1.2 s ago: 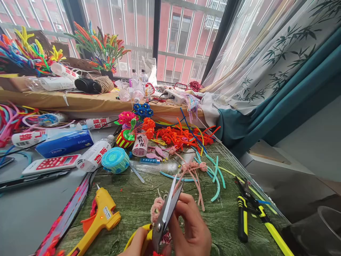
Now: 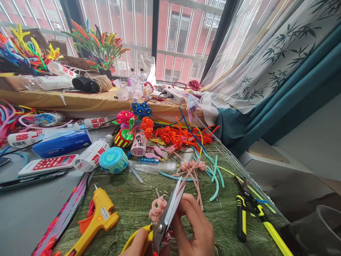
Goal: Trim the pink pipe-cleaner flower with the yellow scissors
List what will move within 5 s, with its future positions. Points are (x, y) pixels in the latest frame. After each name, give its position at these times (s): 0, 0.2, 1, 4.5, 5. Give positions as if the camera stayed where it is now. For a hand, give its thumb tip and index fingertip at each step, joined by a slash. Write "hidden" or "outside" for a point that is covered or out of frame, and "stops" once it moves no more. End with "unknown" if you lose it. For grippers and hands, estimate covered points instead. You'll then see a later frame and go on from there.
pink pipe-cleaner flower: (158, 209) (159, 209) (159, 211) (160, 214) (160, 216)
left hand: (161, 190)/(164, 211) (159, 192)/(163, 212) (157, 206)/(165, 213) unknown
right hand: (171, 210)/(164, 210) (171, 210)/(162, 210) (178, 208)/(174, 201) (177, 210)/(172, 216) (176, 209)/(175, 217)

